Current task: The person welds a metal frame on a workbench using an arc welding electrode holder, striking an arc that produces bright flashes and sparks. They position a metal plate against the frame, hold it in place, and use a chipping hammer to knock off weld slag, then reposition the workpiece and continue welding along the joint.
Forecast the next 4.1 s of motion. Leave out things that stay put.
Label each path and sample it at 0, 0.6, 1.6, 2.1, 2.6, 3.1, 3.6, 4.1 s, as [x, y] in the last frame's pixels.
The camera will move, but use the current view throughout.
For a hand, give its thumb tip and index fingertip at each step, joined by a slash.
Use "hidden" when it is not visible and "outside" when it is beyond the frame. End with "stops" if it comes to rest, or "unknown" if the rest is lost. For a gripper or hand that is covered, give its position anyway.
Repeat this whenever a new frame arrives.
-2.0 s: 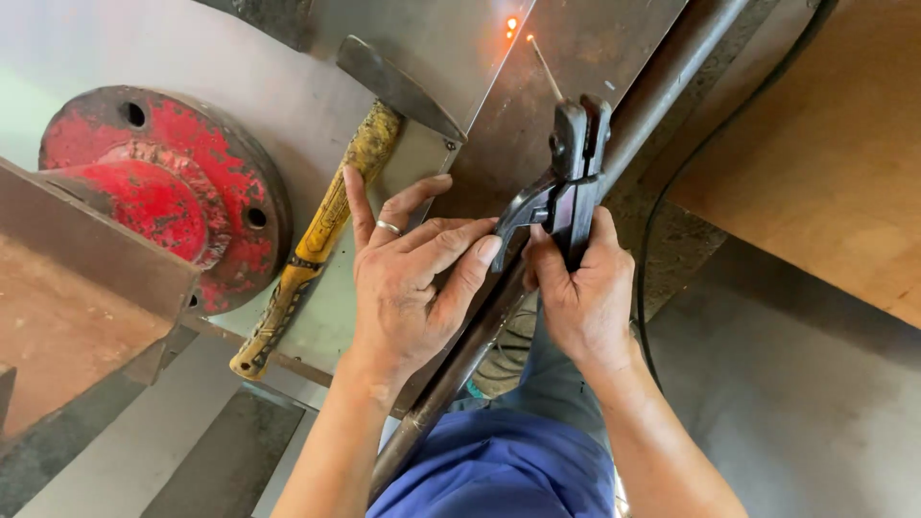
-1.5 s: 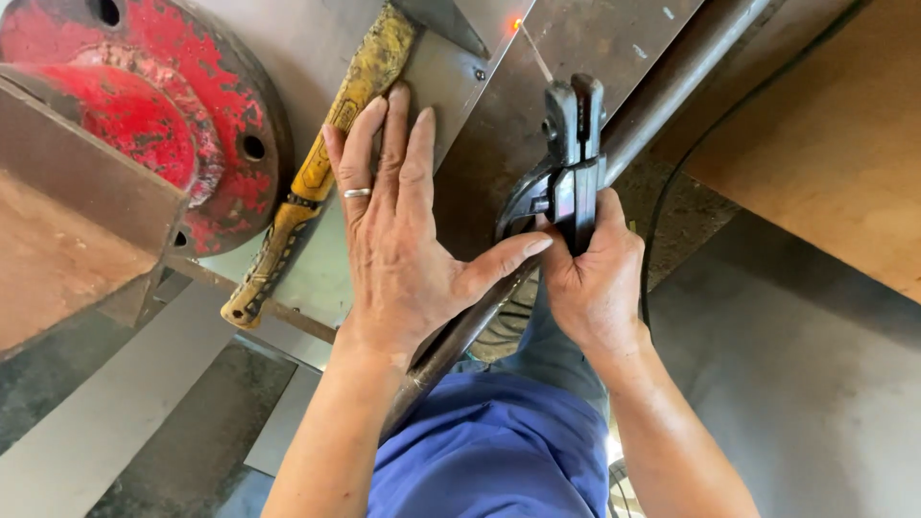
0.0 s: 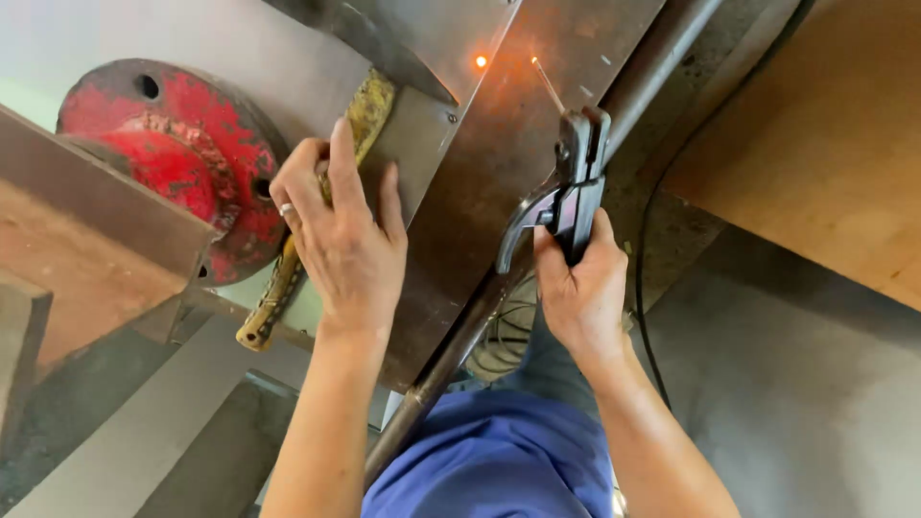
black welding electrode holder: [576, 190] [585, 262] [651, 331] [688, 328] [741, 212] [666, 265] [518, 255] [502, 233]
yellow-handled chipping hammer: [324, 194] [408, 175] [455, 141] [424, 175] [385, 220] [350, 259] [344, 259] [361, 219]
left hand: [394, 169]/[341, 124] [414, 155]/[394, 139] [460, 105]/[432, 116] outside/[454, 11] unknown
right hand: [543, 229]/[554, 228] [566, 296]/[579, 301] [610, 355]/[624, 356] [642, 352]/[647, 362] [692, 249]/[702, 256] [617, 306]/[627, 308] [496, 293]/[508, 295] [484, 268]/[497, 266]

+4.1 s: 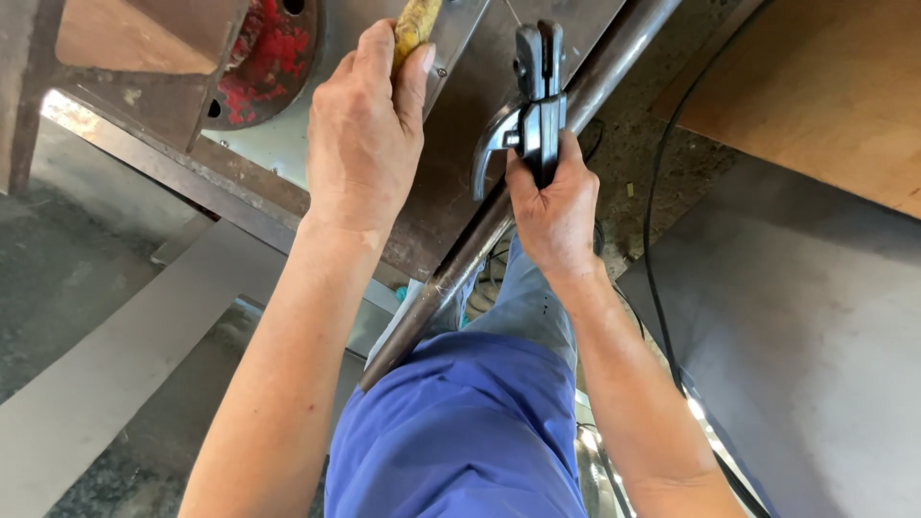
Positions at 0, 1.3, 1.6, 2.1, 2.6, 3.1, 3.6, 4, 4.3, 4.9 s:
black welding electrode holder: [538, 109] [528, 122] [528, 124] [526, 124] [531, 128] [526, 128] [543, 150] [539, 175] [490, 206] [473, 209]
yellow-handled chipping hammer: [407, 40] [407, 39] [408, 38] [409, 38] [412, 43] [412, 43] [412, 44] [419, 64] [357, 166] [348, 186]
left hand: [424, 50]/[390, 24] [426, 52]/[391, 26] [426, 52]/[390, 26] [426, 52]/[389, 28] [424, 53]/[392, 31] [395, 58]/[401, 41] [431, 59]/[399, 29] [431, 78]/[400, 64] [372, 177]/[345, 161] [363, 197]/[335, 178]
right hand: [516, 150]/[529, 150] [510, 164]/[522, 158] [510, 165]/[522, 157] [507, 166]/[522, 161] [505, 170]/[520, 165] [508, 166]/[522, 163] [514, 185]/[531, 190] [511, 218]/[529, 226] [475, 245]/[491, 245] [461, 243]/[479, 240]

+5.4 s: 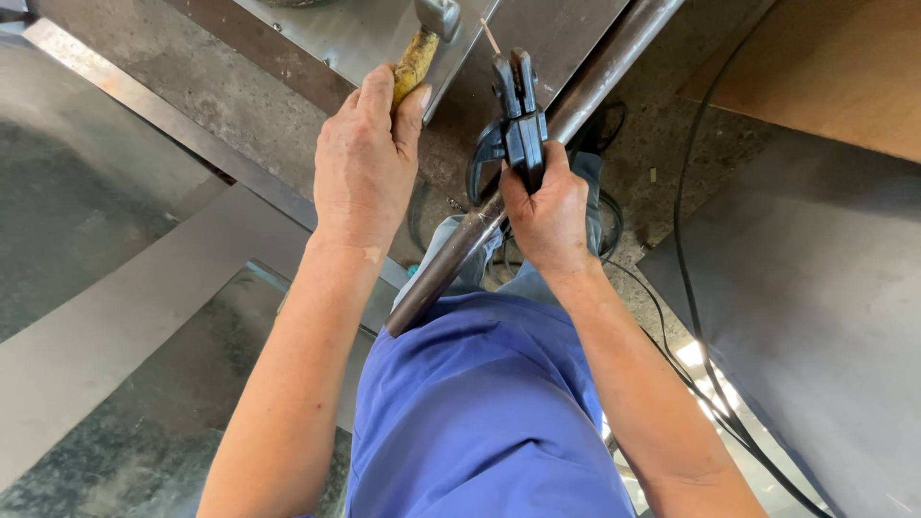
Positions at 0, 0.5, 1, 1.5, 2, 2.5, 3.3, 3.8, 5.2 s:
black welding electrode holder: [521, 124] [518, 132] [521, 139] [518, 151] [503, 164] [502, 167] [514, 172] [555, 160] [669, 101]
yellow-handled chipping hammer: [407, 79] [408, 87] [406, 82] [411, 88] [400, 136] [401, 137] [399, 137] [399, 129] outside
left hand: [422, 91]/[391, 69] [422, 97]/[394, 77] [422, 100]/[399, 76] [425, 101]/[399, 75] [416, 151]/[390, 126] [416, 150]/[390, 128] [414, 150]/[390, 126] [415, 151]/[392, 127] [535, 3]/outside
right hand: [508, 163]/[525, 160] [507, 168]/[527, 164] [507, 170]/[525, 163] [504, 183]/[522, 176] [497, 198]/[514, 192] [498, 201]/[515, 197] [500, 204]/[521, 199] [535, 199]/[555, 202] [644, 132]/[663, 142]

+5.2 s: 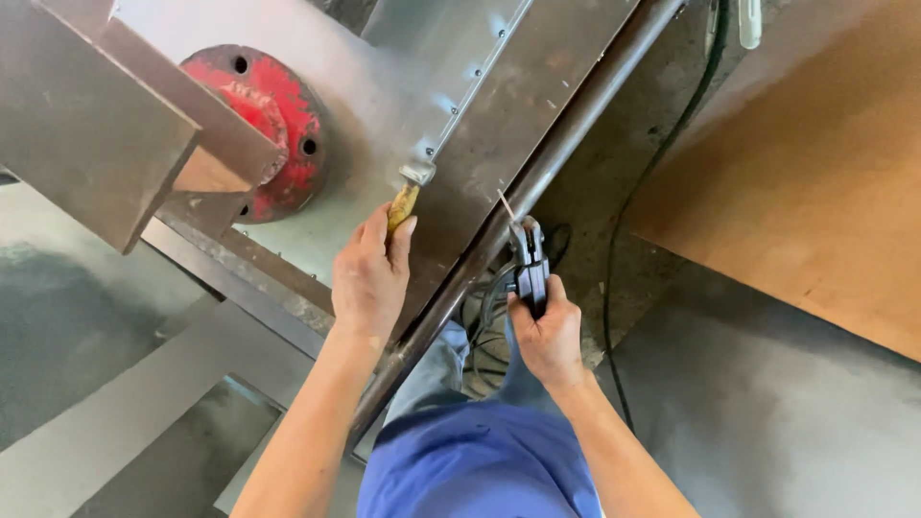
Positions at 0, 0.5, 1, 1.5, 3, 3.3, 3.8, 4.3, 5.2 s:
black welding electrode holder: [530, 269] [605, 197] [599, 187] [498, 337] [83, 290] outside outside outside outside
yellow-handled chipping hammer: [399, 216] [495, 35] [501, 52] [173, 422] outside outside outside outside outside
left hand: [408, 222]/[391, 203] [509, 39]/[484, 42] [511, 48]/[488, 57] [179, 422]/[181, 405] outside outside outside outside outside
right hand: [514, 291]/[530, 298] [584, 223]/[597, 228] [571, 220]/[575, 216] [470, 358]/[482, 357] [40, 287]/[50, 289] outside outside outside outside

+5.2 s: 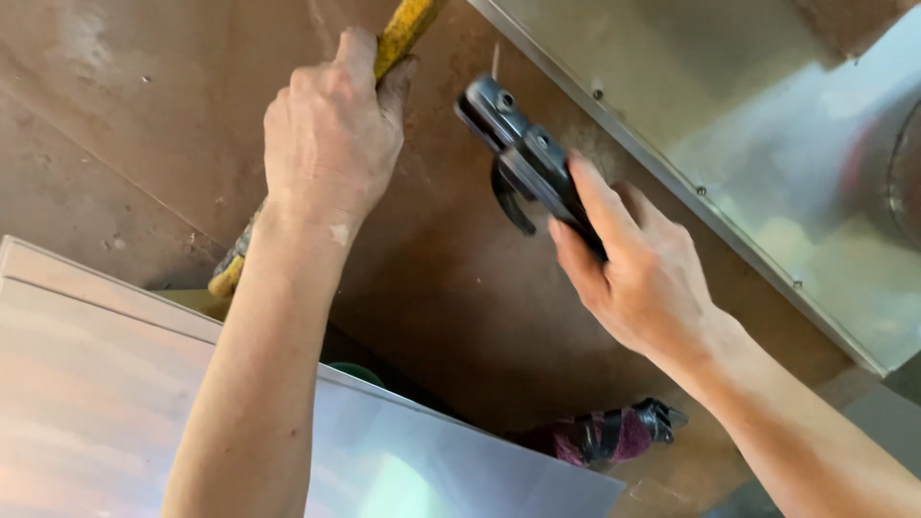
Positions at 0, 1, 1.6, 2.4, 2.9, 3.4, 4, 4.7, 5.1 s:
black welding electrode holder: [532, 161] [532, 130] [536, 127] [537, 129] [532, 134] [533, 134] [536, 128] [536, 131] [532, 140]
yellow-handled chipping hammer: [389, 52] [411, 38] [417, 37] [418, 44] stops
left hand: [409, 64]/[366, 60] [375, 73]/[367, 21] [377, 80]/[373, 38] [395, 88]/[381, 71] [389, 91]/[379, 74] [387, 91]/[378, 75] [381, 97]/[376, 66] [408, 84]/[382, 84] [380, 105]/[371, 69]
right hand: [564, 232]/[580, 156] [552, 196]/[568, 125] [553, 192]/[568, 120] [553, 197]/[568, 131] [550, 203]/[568, 138] [548, 205]/[571, 133] [554, 202]/[573, 131] [557, 204]/[575, 141] [550, 207]/[573, 131]

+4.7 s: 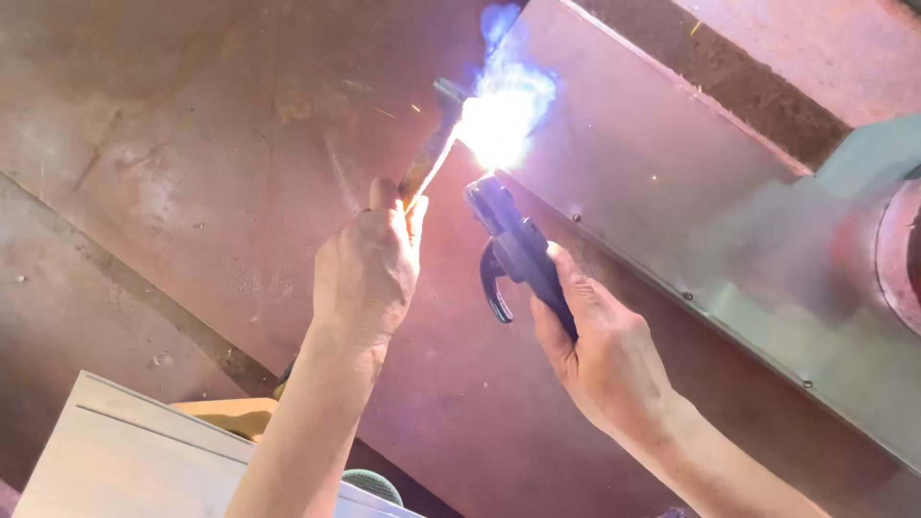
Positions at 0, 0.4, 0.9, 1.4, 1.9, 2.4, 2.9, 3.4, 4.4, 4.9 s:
black welding electrode holder: [518, 245] [513, 254] [515, 246] [539, 309] [557, 278] [553, 268] [556, 287] [622, 353] [648, 334] [647, 332]
yellow-handled chipping hammer: [416, 180] [413, 181] [414, 179] [425, 196] [425, 214] [428, 214] [436, 209] [465, 243] [527, 266] [528, 261]
left hand: [407, 209]/[386, 210] [384, 227]/[376, 198] [417, 205]/[384, 216] [429, 221]/[393, 222] [427, 239]/[395, 224] [437, 232]/[404, 234] [440, 230]/[404, 238] [462, 273]/[438, 247] [533, 286]/[494, 289] [531, 287]/[493, 290]
right hand: [544, 307]/[553, 252] [537, 310]/[548, 246] [539, 305]/[553, 245] [564, 369]/[578, 306] [577, 340]/[600, 281] [573, 328]/[593, 272] [579, 349]/[599, 287] [645, 414]/[669, 358] [662, 389]/[692, 336] [662, 388]/[689, 334]

